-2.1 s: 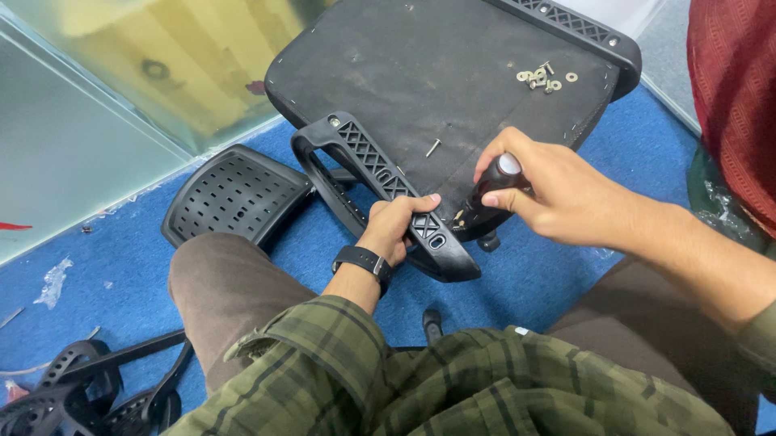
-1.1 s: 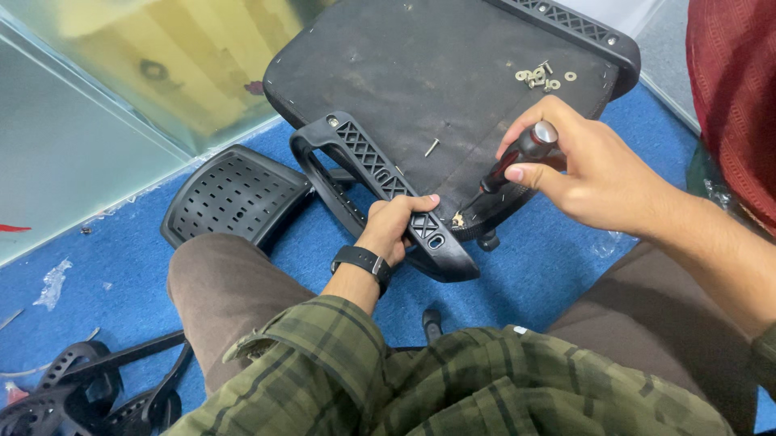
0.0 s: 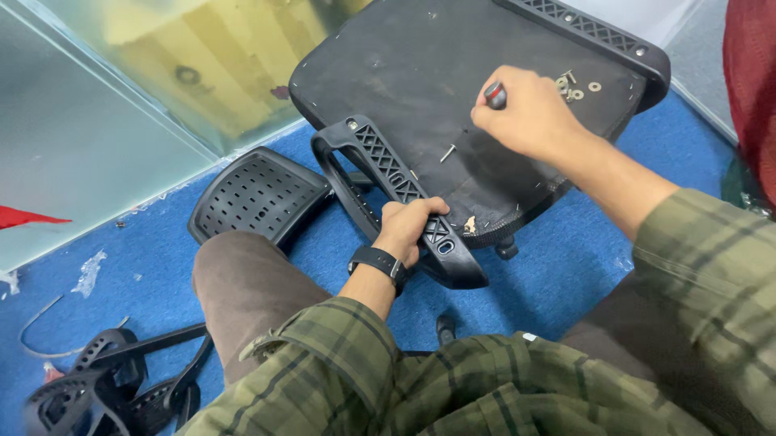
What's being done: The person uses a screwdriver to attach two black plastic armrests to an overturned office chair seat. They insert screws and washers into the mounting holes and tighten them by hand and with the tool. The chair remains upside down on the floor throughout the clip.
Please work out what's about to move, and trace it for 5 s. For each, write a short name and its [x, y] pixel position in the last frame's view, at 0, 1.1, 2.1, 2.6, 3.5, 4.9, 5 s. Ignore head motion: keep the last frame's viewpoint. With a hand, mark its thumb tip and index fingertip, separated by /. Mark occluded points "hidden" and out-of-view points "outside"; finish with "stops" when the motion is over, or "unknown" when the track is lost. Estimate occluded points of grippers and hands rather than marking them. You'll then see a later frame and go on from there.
black and red screwdriver: [496, 97] [520, 166] [468, 135] [470, 131] [455, 125] [423, 153] [423, 152]
black plastic armrest: [395, 191] [398, 183] [405, 185] stops
long silver screw: [447, 154] [458, 151] [443, 154] [441, 151] [427, 154] [420, 172] [419, 171]
left hand: [445, 204]/[440, 209] [439, 193]/[405, 194] [406, 192]/[414, 192] [410, 192]/[414, 192] [421, 185]/[425, 180] [424, 183]/[431, 177] [425, 183]/[431, 176]
right hand: [477, 112]/[487, 106] [466, 143]/[470, 149] [454, 156]/[457, 154] [451, 154]/[455, 154] [435, 149]/[435, 146] [422, 170]/[417, 166] [421, 168]/[419, 166]

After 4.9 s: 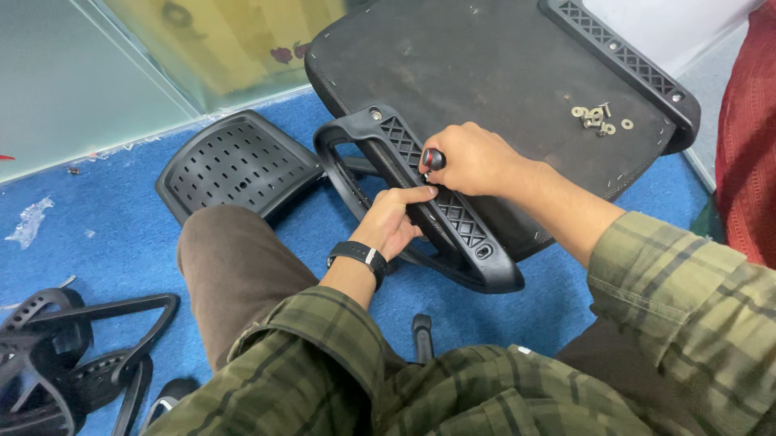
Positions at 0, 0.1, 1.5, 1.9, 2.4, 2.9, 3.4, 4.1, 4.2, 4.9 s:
black and red screwdriver: [435, 159] [435, 158] [441, 144] [477, 88] [462, 101] [455, 106] [443, 112] [432, 129] [431, 113] [486, 92]
left hand: [430, 189]/[438, 184] [431, 190]/[438, 183] [430, 183]/[437, 178] [417, 163]/[422, 173] [420, 161]/[422, 175] [413, 160]/[418, 171] [415, 159]/[416, 167] [415, 164]/[420, 173] [417, 166]/[422, 175] [435, 166]/[423, 164]
right hand: [431, 176]/[427, 172] [431, 174]/[428, 172] [428, 163]/[437, 150] [461, 78]/[461, 20] [444, 92]/[456, 45] [435, 92]/[449, 59] [423, 99]/[439, 67] [412, 110]/[436, 85] [421, 113]/[423, 85] [496, 66]/[506, 49]

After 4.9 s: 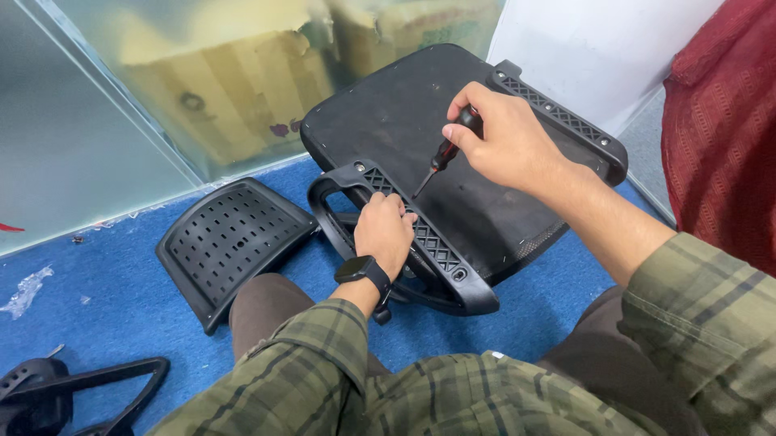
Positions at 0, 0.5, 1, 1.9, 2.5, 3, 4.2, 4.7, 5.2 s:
black and red screwdriver: [446, 151] [478, 157] [490, 164] [474, 199] stops
silver screw: hidden hidden hidden hidden hidden hidden [526, 139] [465, 217] [462, 248]
left hand: [413, 215]/[402, 214] [406, 229]/[404, 213] [405, 216]/[402, 213] [411, 220]/[401, 219] [403, 225]/[404, 218] [398, 229]/[405, 224] [395, 228]/[396, 223] [404, 221]/[398, 213] [399, 210]/[392, 210]
right hand: [452, 131]/[458, 118] [472, 139]/[478, 126] [477, 158]/[489, 147] [467, 219]/[482, 206] [467, 219]/[482, 202] [466, 218]/[482, 198] [538, 141]/[534, 136] [471, 221]/[467, 216] [466, 249]/[463, 248]

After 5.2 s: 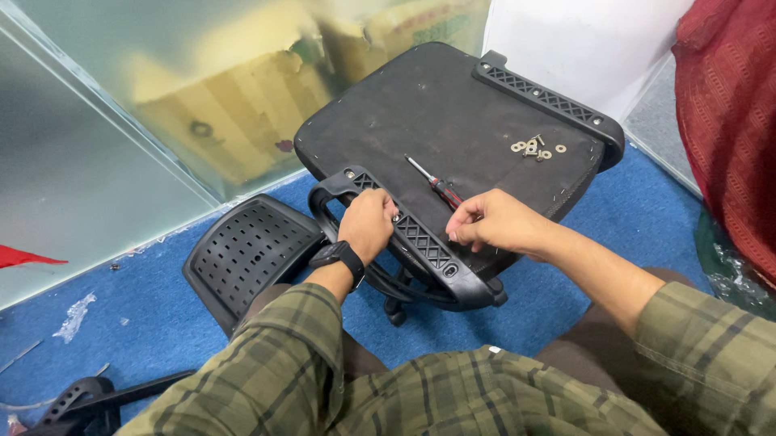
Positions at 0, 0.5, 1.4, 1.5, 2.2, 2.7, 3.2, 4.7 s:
black and red screwdriver: [443, 190] [443, 190] [436, 180] [430, 164] [388, 156] [413, 206] [414, 229] [390, 209]
silver screw: [452, 236] [447, 219] hidden hidden hidden hidden [458, 202] [458, 202]
left hand: [393, 206]/[386, 207] [393, 211]/[380, 219] [398, 218]/[381, 225] [402, 224]/[387, 224] [405, 221]/[403, 227] [404, 220]/[405, 228] [403, 223]/[403, 229] [399, 234]/[404, 233]
right hand: [455, 237]/[453, 237] [453, 220]/[448, 216] [453, 195]/[459, 176] [452, 174]/[458, 158] [416, 167]/[418, 131] [410, 239]/[434, 212] [417, 263]/[426, 234] [399, 223]/[398, 218]

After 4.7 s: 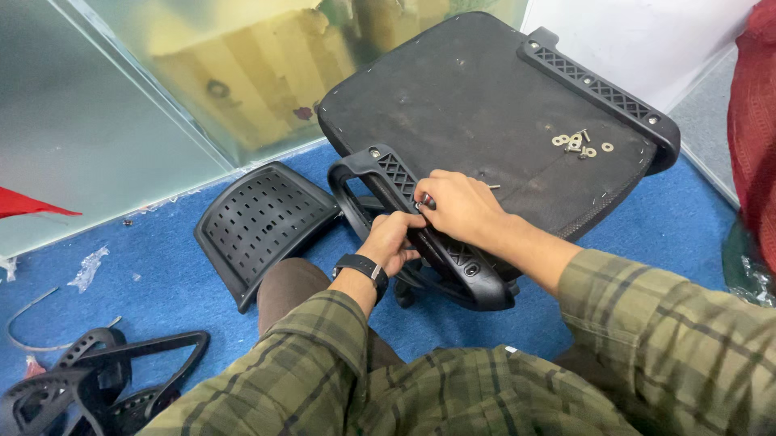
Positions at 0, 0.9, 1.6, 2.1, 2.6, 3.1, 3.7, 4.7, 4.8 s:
black and red screwdriver: [428, 200] hidden hidden [490, 199] [489, 199] [500, 201] [420, 194] hidden hidden
left hand: [421, 219]/[427, 218] [420, 223]/[426, 221] [419, 224]/[427, 221] [419, 228]/[426, 220] [420, 224]/[428, 219] [424, 227]/[432, 221] [430, 224]/[435, 223] [412, 204]/[421, 205] [412, 204]/[421, 206]
right hand: [425, 208]/[424, 202] [417, 218]/[427, 205] [422, 221]/[425, 206] [419, 219]/[424, 206] [416, 217]/[424, 207] [425, 224]/[427, 206] [428, 208]/[429, 201] [417, 208]/[425, 203] [416, 206]/[427, 202]

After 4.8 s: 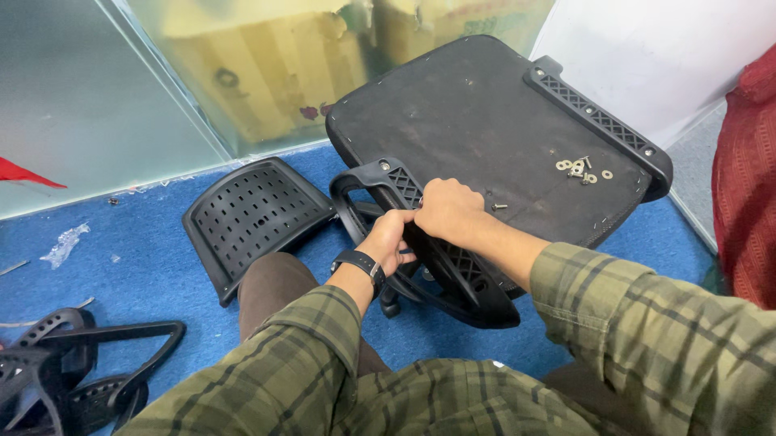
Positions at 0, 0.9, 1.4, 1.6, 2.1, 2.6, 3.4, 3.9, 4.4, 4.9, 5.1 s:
black and red screwdriver: hidden [489, 206] [489, 209] [488, 213] [486, 213] [467, 183] [578, 168] [583, 257] [564, 280] stops
black plastic armrest: [417, 229] [415, 228] [417, 230] [415, 231] [414, 231] [422, 227] [427, 226] [428, 221] stops
silver screw: hidden hidden hidden hidden hidden hidden [567, 163] [510, 232] [502, 253] stops
left hand: [418, 210]/[425, 214] [413, 216]/[421, 213] [412, 220]/[422, 215] [411, 222]/[419, 216] [412, 221]/[420, 217] [418, 207]/[421, 215] [443, 230]/[440, 233] [453, 237]/[449, 240] [467, 256]/[464, 256] [472, 253]/[468, 258] [468, 246]/[462, 259]
right hand: [422, 212]/[433, 210] [420, 219]/[429, 215] [423, 223]/[427, 219] [419, 223]/[428, 218] [421, 223]/[426, 217] [468, 196]/[473, 189] [570, 175]/[572, 168] [523, 233]/[510, 229] [512, 252]/[498, 252] stops

